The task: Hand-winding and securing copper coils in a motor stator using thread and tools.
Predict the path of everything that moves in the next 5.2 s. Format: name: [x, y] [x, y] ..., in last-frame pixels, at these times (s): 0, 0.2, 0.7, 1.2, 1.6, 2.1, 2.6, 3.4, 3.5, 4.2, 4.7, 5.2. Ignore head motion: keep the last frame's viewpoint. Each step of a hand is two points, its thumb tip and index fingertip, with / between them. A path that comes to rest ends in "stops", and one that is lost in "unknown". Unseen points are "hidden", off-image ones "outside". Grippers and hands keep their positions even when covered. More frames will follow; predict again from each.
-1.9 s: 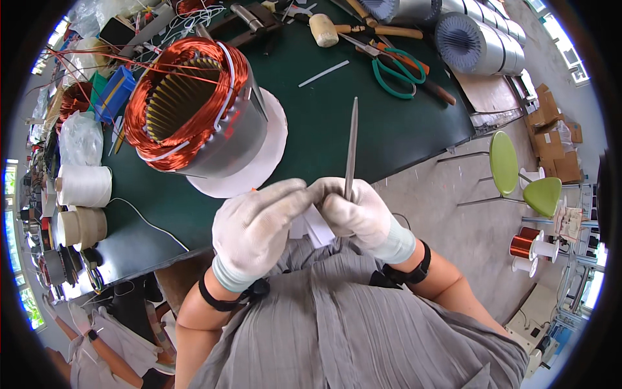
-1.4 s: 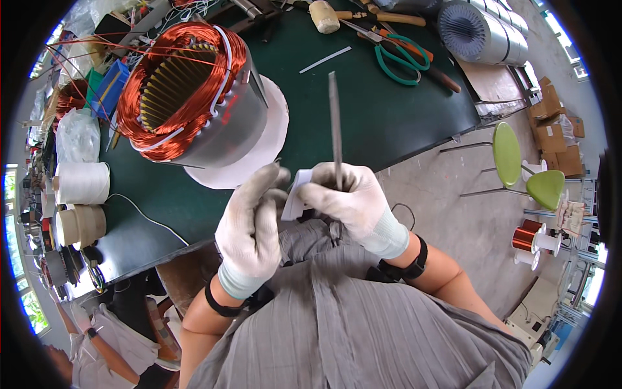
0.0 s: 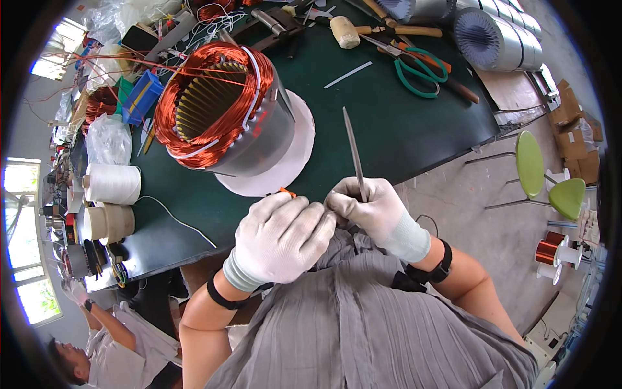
motor stator with copper coils: [224, 109] [224, 109] [224, 109] [226, 117] [224, 118] [219, 110] [219, 110] [217, 106] [217, 100] [210, 100] [230, 119] [214, 95]
long pointed metal rod: [359, 175] [382, 129] [390, 105] [361, 129] [339, 156] [347, 136] [357, 233] [360, 186] [359, 173] [343, 156] [340, 164] [321, 134]
folded white insulation paper: hidden [266, 145] [224, 145] [197, 116] [179, 96] [160, 74] [233, 168] [272, 127] [277, 117] [271, 113] [265, 109] [265, 109]
round white turntable: [262, 145] [262, 145] [262, 145] [259, 147] [257, 149] [261, 146] [261, 146] [259, 141] [260, 134] [242, 132] [252, 139] [251, 120]
left hand: [316, 227]/[326, 215] [266, 174]/[266, 163] [222, 155]/[217, 154] [232, 83]/[230, 74] [232, 86]/[234, 82] [157, 87]/[156, 79] [226, 180]/[223, 176] [252, 151]/[258, 147] [261, 150]/[265, 136] [259, 136]/[255, 112] [228, 73]/[247, 56] [197, 117]/[188, 87]
right hand: [327, 195]/[327, 205] [390, 152]/[360, 158] [403, 115]/[368, 95] [364, 143]/[366, 152] [343, 169]/[348, 171] [363, 155]/[355, 148] [374, 252]/[353, 225] [374, 214]/[357, 171] [369, 198]/[353, 155] [341, 168]/[328, 144] [340, 180]/[329, 159] [327, 148]/[329, 139]

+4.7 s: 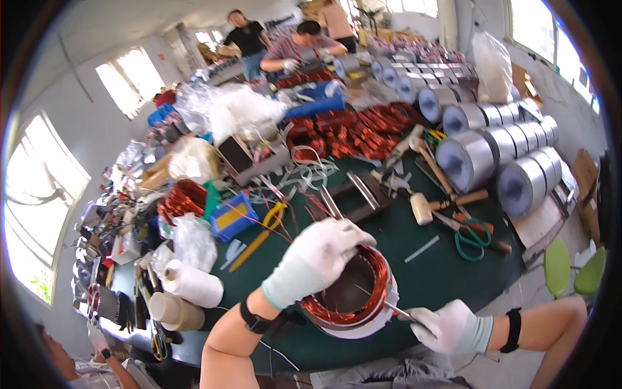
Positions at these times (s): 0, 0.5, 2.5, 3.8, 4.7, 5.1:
motor stator with copper coils: [347, 287] [356, 281] [341, 274] [349, 282] [333, 274] [333, 275]
long pointed metal rod: [413, 318] [403, 298] [457, 302] [417, 286] [435, 325] [421, 296]
folded white insulation paper: [392, 304] [392, 304] [392, 304] [392, 304] [378, 300] [388, 279]
round white turntable: [358, 301] [377, 300] [356, 293] [370, 296] [360, 298] hidden
left hand: [349, 251]/[366, 241] [337, 292]/[345, 278] [370, 308]/[378, 300] [322, 264]/[331, 243] [359, 319]/[370, 312] [374, 299]/[377, 294]
right hand: [412, 329]/[406, 314] [407, 308]/[407, 300] [457, 312]/[447, 291] [429, 292]/[421, 285] [466, 342]/[441, 324] [445, 313]/[414, 293]

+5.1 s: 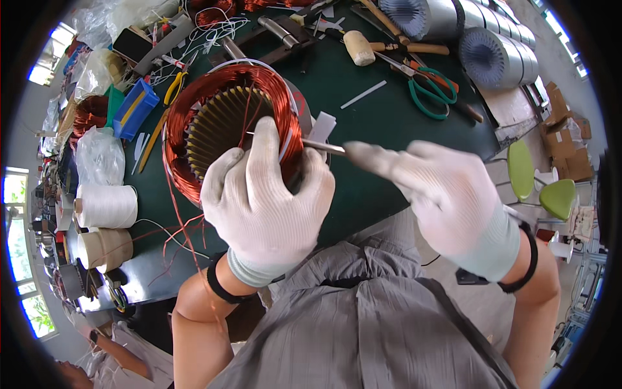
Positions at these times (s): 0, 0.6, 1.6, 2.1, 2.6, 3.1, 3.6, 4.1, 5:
motor stator with copper coils: [237, 134] [253, 145] [241, 138] [241, 138] [241, 138] [241, 136] [236, 131] [249, 132] [237, 133]
long pointed metal rod: [374, 156] [367, 168] [416, 221] [394, 201] [378, 233] [373, 236] [382, 176] [388, 159] [407, 166]
folded white insulation paper: [320, 131] [319, 155] [276, 211] [277, 207] [278, 204] [277, 204] [314, 153] [318, 151] [310, 144]
left hand: [302, 162]/[303, 152] [241, 76]/[251, 67] [268, 233]/[262, 222] [337, 269]/[350, 265] [250, 216]/[248, 210] [244, 217]/[251, 209] [289, 192]/[295, 182] [232, 94]/[237, 54] [305, 184]/[307, 168]
right hand: [415, 186]/[363, 149] [406, 183]/[358, 158] [430, 237]/[413, 214] [361, 254]/[351, 230] [405, 244]/[375, 218] [415, 256]/[376, 232] [438, 213]/[390, 179] [410, 177]/[352, 143] [426, 182]/[398, 158]

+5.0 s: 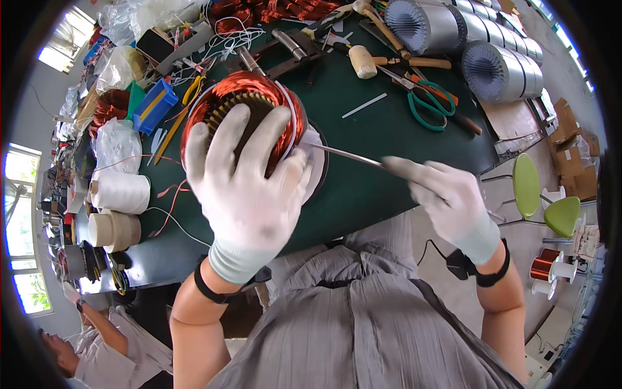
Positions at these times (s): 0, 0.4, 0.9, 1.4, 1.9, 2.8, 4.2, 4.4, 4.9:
long pointed metal rod: [398, 170] [320, 224] [328, 137] [396, 212] [387, 162] [367, 157] [373, 177] [360, 161] [348, 161]
folded white insulation paper: [309, 144] [291, 166] [270, 192] [300, 175] [320, 134] [323, 126] [322, 145] [325, 138] [317, 159]
left hand: [302, 179]/[303, 164] [336, 282]/[346, 272] [249, 204]/[248, 198] [275, 198]/[279, 187] [304, 160]/[308, 151] [303, 156]/[314, 126] [296, 175]/[299, 161] [302, 170]/[303, 150] [251, 77]/[259, 58]
right hand: [418, 186]/[390, 161] [313, 233]/[267, 210] [374, 167]/[325, 131] [419, 236]/[373, 198] [396, 176]/[348, 142] [386, 173]/[354, 148] [407, 214]/[374, 176] [386, 185]/[354, 154] [369, 178]/[340, 153]

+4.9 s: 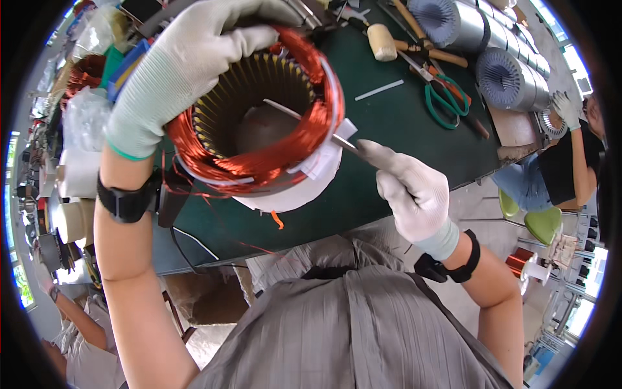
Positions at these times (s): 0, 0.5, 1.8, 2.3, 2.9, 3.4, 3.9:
motor stator with copper coils: [257, 112] [249, 111] [253, 117] [245, 104] [249, 125] [258, 109] [267, 107]
long pointed metal rod: [364, 155] [376, 187] [431, 179] [425, 176] [430, 172] [492, 126] [435, 244]
folded white insulation paper: [328, 149] [317, 134] hidden [315, 127] hidden hidden [252, 79]
left hand: [263, 42]/[273, 21] [296, 168]/[304, 152] [268, 158]/[269, 138] [301, 115]/[297, 113] [271, 159]/[278, 134] [264, 132]/[264, 123] [239, 84]/[246, 83]
right hand: [384, 174]/[358, 146] [433, 247]/[401, 231] [468, 161]/[460, 188] [469, 166]/[452, 165] [492, 166]/[459, 201] [525, 121]/[499, 147] [477, 252]/[447, 259]

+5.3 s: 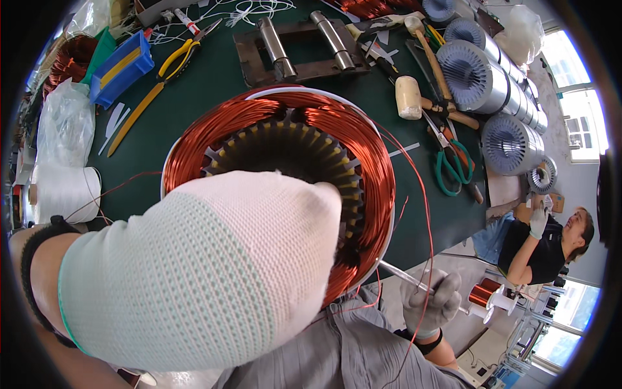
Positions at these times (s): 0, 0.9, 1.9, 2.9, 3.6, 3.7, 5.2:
motor stator with copper coils: [279, 193] [319, 207] [319, 207] [282, 190] [289, 182] [287, 181] [259, 187]
long pointed metal rod: [420, 284] [494, 309] [449, 305] [433, 266] [509, 355] [508, 351] [382, 144]
round white turntable: [308, 235] [308, 235] [308, 235] hidden [287, 228] [285, 226] [293, 213]
left hand: [295, 236]/[297, 222] [292, 188]/[307, 170] [326, 180]/[316, 173] [309, 224]/[309, 204] [321, 237]/[336, 207] [312, 238]/[325, 209] unknown
right hand: [459, 291]/[431, 305] [522, 310]/[500, 310] [486, 318]/[460, 316] [473, 268]/[453, 284] [488, 354]/[493, 361] [494, 349]/[491, 347] [460, 221]/[453, 207]

